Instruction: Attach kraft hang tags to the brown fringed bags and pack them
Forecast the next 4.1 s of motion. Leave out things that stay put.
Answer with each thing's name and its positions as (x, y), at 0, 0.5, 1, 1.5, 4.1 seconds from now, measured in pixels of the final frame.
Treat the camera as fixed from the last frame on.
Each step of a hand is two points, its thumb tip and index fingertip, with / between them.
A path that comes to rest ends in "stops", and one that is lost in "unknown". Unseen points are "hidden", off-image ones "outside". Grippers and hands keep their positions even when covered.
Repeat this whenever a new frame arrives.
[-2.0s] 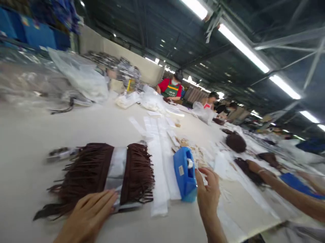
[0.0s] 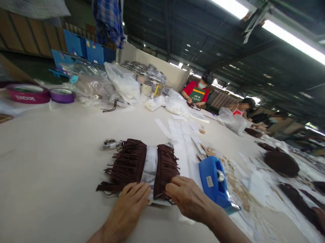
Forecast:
right hand: (170, 193)/(171, 200) (150, 174)/(151, 175) (147, 174)/(151, 167) (152, 166)/(155, 158) (265, 227)/(259, 220)

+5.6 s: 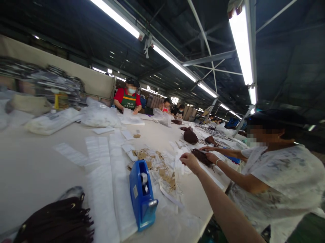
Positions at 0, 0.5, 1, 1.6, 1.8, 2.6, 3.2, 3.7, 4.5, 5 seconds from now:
kraft hang tag with white label and string: hidden (171, 169) (121, 199) outside outside outside outside outside outside outside
kraft hang tag with string: hidden hidden (93, 200) outside outside outside outside hidden hidden hidden
right hand: (180, 153)/(180, 155) (172, 143)/(172, 144) (128, 148)/(129, 150) (79, 184)/(80, 187) (66, 196)/(66, 200) outside (114, 224)/(117, 234) (159, 161)/(163, 165) outside outside

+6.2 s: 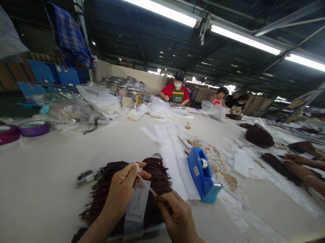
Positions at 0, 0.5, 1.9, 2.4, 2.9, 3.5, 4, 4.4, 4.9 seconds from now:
kraft hang tag with white label and string: (139, 199) (148, 194) (149, 196) (154, 205) (156, 212) (150, 211) (145, 218) (139, 208) (126, 189)
left hand: (140, 163)/(146, 169) (149, 161)/(154, 171) (151, 167)/(155, 166) (148, 163)/(151, 166) (149, 165)/(153, 172) (153, 179)/(159, 173) (140, 180)/(148, 180) (138, 183)/(145, 186) (119, 174)/(116, 189)
right hand: (164, 203)/(158, 205) (165, 203)/(159, 194) (151, 202)/(148, 207) (158, 201)/(159, 211) (163, 212)/(166, 220) (150, 191)/(147, 189) (146, 195)/(146, 203) (139, 187)/(139, 190) (122, 181)/(124, 188)

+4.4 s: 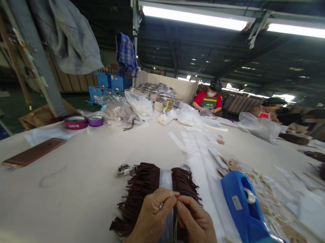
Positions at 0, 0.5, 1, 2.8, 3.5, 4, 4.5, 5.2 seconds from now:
brown fringed bag: (160, 197) (160, 197) (160, 197) (159, 190) (157, 183) (155, 183) (157, 184) (158, 185)
kraft hang tag with white label and string: (176, 226) (159, 196) (151, 189) (155, 173) (149, 147) (145, 151) stops
left hand: (176, 196)/(181, 202) (154, 178)/(150, 193) (146, 179)/(146, 189) (132, 171)/(135, 165) (134, 165)/(142, 163) (140, 164)/(143, 165) (144, 168)/(146, 168) (139, 166)/(140, 164)
right hand: (178, 202)/(174, 203) (157, 187)/(156, 193) (150, 186)/(149, 192) (158, 171)/(160, 175) (147, 151)/(148, 154) (145, 154)/(146, 157) (146, 154)/(147, 157) (147, 155)/(147, 158)

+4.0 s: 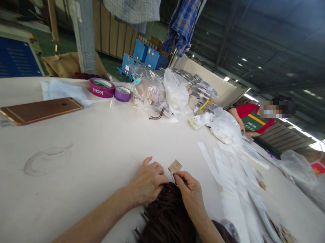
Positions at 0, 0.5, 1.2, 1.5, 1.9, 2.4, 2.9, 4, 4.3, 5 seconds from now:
brown fringed bag: (172, 219) (175, 225) (173, 221) (173, 219) (174, 217) (175, 219) (174, 220) (173, 222) stops
left hand: (162, 185)/(166, 187) (168, 197)/(171, 199) (158, 183)/(160, 182) (158, 182)/(161, 181) (159, 184)/(160, 181) (160, 184)/(160, 181) (160, 184)/(160, 181) (157, 174)/(165, 168) (160, 182)/(160, 185) (159, 183)/(161, 188)
right hand: (175, 175)/(173, 177) (176, 176)/(174, 176) (177, 177)/(174, 179) (176, 178)/(173, 183) (172, 176)/(174, 181) (170, 175)/(173, 180) (167, 180)/(169, 184) (165, 182)/(165, 188) stops

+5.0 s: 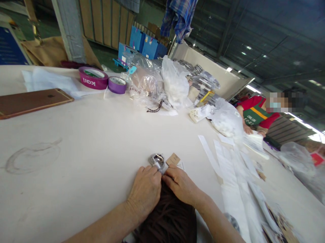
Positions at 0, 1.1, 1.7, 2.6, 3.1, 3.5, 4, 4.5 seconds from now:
brown fringed bag: (173, 216) (173, 216) (171, 218) (170, 224) (170, 226) (169, 227) (170, 232) (169, 229)
kraft hang tag with white label and string: (173, 161) (173, 161) (173, 161) (173, 163) (175, 162) (174, 163) (174, 164) (173, 172)
left hand: (157, 178)/(160, 183) (156, 178)/(158, 184) (154, 181)/(156, 187) (151, 187)/(152, 190) (149, 179)/(146, 181) (152, 180)/(159, 167) (155, 179)/(158, 182) (157, 174)/(156, 176)
right hand: (163, 176)/(162, 183) (166, 179)/(164, 185) (168, 178)/(162, 179) (162, 181)/(159, 182) (165, 182)/(159, 180) (162, 179)/(159, 180) (161, 181)/(159, 184) (176, 174)/(169, 169)

